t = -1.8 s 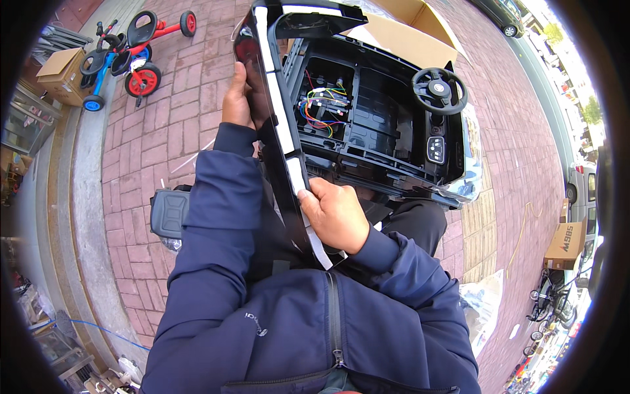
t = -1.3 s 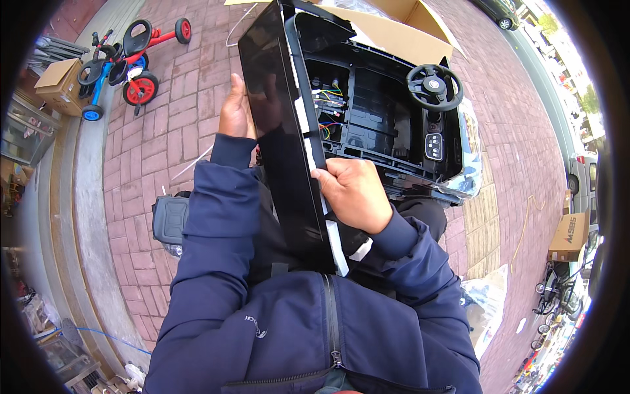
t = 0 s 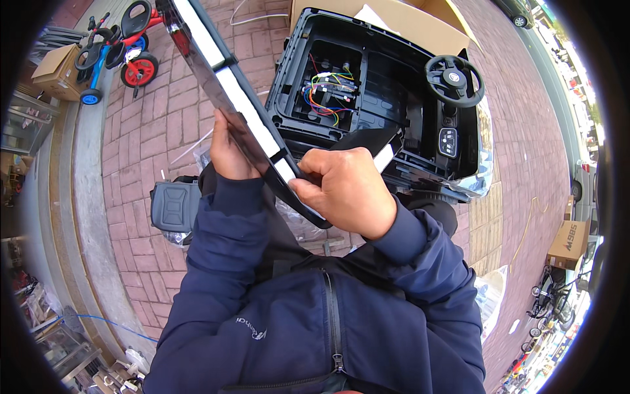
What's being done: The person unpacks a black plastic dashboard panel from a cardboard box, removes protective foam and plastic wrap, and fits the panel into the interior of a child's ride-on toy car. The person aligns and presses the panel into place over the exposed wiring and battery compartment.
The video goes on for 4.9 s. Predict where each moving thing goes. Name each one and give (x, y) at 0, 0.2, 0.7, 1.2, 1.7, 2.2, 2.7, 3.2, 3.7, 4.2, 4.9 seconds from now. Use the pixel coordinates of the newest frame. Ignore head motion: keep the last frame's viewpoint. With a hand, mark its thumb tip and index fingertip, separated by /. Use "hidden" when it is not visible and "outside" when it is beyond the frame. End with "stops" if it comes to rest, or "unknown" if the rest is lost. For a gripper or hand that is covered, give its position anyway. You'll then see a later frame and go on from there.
glossy black U-shaped plastic panel: (227, 100) (229, 97) (236, 100) (245, 100) (205, 97) (152, 120) (168, 118) (174, 111) (177, 106) (166, 101) (186, 112)
left hand: (213, 115)/(238, 102) (211, 112)/(238, 100) (211, 102)/(244, 113) (218, 101)/(247, 115) (199, 110)/(223, 124) (174, 147)/(184, 141) (172, 133)/(184, 134) (182, 127)/(190, 127) (170, 119)/(191, 126) (161, 115)/(189, 127) (167, 116)/(193, 110)
right hand: (295, 184)/(303, 175) (292, 181)/(303, 174) (360, 212)/(351, 187) (348, 226)/(337, 199) (353, 220)/(350, 172) (312, 208)/(317, 174) (298, 224)/(309, 191) (307, 198)/(300, 177) (291, 216)/(306, 179) (355, 187)/(357, 152) (263, 235)/(274, 218)

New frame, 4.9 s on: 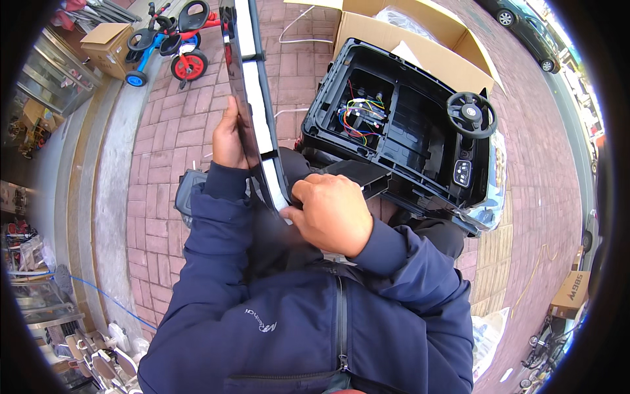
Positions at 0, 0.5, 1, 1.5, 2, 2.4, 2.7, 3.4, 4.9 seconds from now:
glossy black U-shaped plastic panel: (248, 98) (262, 93) (275, 93) (310, 103) (339, 105) (348, 108) (357, 99) (389, 62) (335, 66)
left hand: (227, 100)/(251, 101) (236, 104)/(266, 102) (253, 109)/(279, 112) (285, 125)/(304, 135) (296, 135)/(308, 151) (299, 140)/(308, 158) (304, 123)/(316, 140) (316, 44)/(317, 1) (326, 89)/(332, 79)
right hand: (291, 213)/(302, 201) (289, 164)/(303, 161) (307, 139)/(315, 123) (334, 97)/(342, 99) (385, 49)/(382, 64) (464, 48)/(475, 36) (479, 54)/(492, 34) (472, 137)/(505, 98) (365, 148)/(376, 136)

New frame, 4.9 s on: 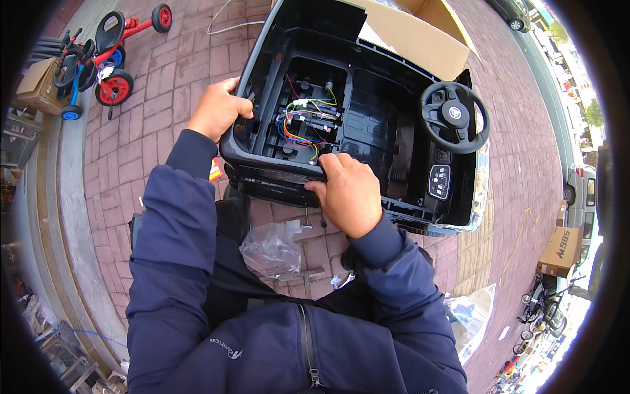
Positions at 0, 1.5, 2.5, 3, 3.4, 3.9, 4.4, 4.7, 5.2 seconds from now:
glossy black U-shaped plastic panel: (256, 74) (240, 93) (246, 91) (248, 88) (250, 86) (249, 87) stops
left hand: (249, 109)/(258, 88) (231, 118)/(231, 119) (234, 119)/(229, 123) (237, 118)/(242, 122) (246, 117)/(246, 123) (252, 111)/(250, 119) (245, 109)/(246, 116) stops
right hand: (311, 184)/(324, 167) (306, 192)/(323, 181) (311, 191)/(329, 182) (310, 191)/(327, 181) (312, 185)/(321, 168) (313, 180)/(319, 161) (310, 177)/(311, 152) (309, 179)/(314, 159) (301, 180)/(311, 167)

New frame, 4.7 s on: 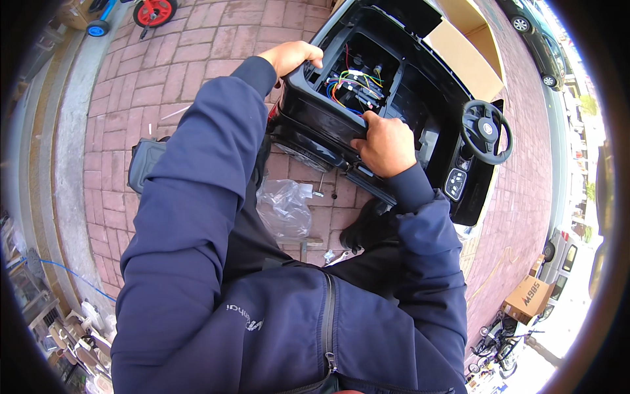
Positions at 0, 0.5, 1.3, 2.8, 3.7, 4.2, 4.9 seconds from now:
glossy black U-shaped plastic panel: (328, 41) (325, 44) (318, 41) (308, 49) (323, 47) (339, 43) (336, 41)
left hand: (317, 62)/(313, 67) (310, 62)/(305, 67) (298, 61)/(297, 71) (289, 68)/(284, 75) (306, 68)/(304, 74) (331, 75)/(325, 80) (340, 52)/(339, 52)
right hand: (357, 141)/(366, 124) (348, 139)/(359, 131) (347, 163)/(358, 145) (352, 169)/(359, 154) (388, 89)/(401, 75) (335, 131)/(352, 121) (404, 28)/(419, 17)

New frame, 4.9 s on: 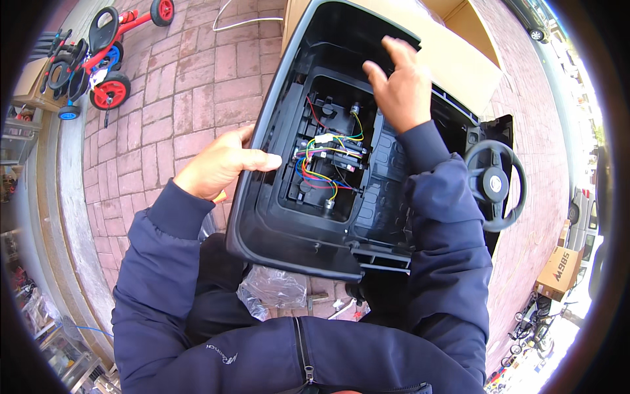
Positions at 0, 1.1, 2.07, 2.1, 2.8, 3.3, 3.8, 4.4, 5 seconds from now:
glossy black U-shaped plastic panel: (271, 133) (285, 124) (291, 120) (292, 116) (303, 140) (307, 127) (298, 122) (291, 117) (289, 112)
left hand: (275, 158)/(282, 139) (275, 175)/(267, 143) (279, 176)/(267, 147) (281, 174)/(268, 145) (289, 232)/(268, 192) (315, 173)/(291, 142) (294, 169)/(280, 133) (285, 169)/(285, 127) (284, 170)/(286, 126)
right hand: (367, 63)/(384, 38) (285, 158)/(279, 145) (291, 135)/(291, 136) (295, 122)/(297, 127) (316, 99)/(312, 100) (304, 97)/(309, 99) (400, 78)/(398, 71) (397, 74)/(394, 65) (397, 73)/(399, 72)

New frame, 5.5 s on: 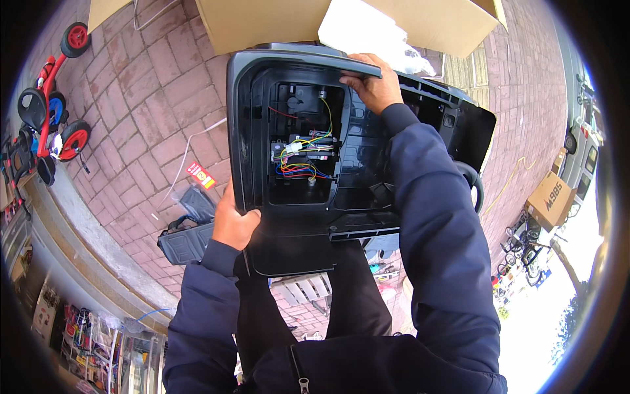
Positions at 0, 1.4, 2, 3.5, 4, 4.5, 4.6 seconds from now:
glossy black U-shaped plastic panel: (241, 163) (237, 164) (239, 169) (239, 167) (247, 180) (237, 166) (238, 166)
left hand: (253, 211)/(248, 171) (253, 216)/(252, 190) (253, 222)/(247, 192) (253, 215)/(245, 177) (289, 63)/(289, 51) (287, 56)/(289, 40) (289, 56)/(289, 38)
right hand: (345, 80)/(350, 58) (346, 85)/(350, 67) (351, 91)/(342, 66) (340, 79)/(347, 57) (334, 74)/(343, 58) (326, 73)/(339, 60) (325, 70)/(339, 59)

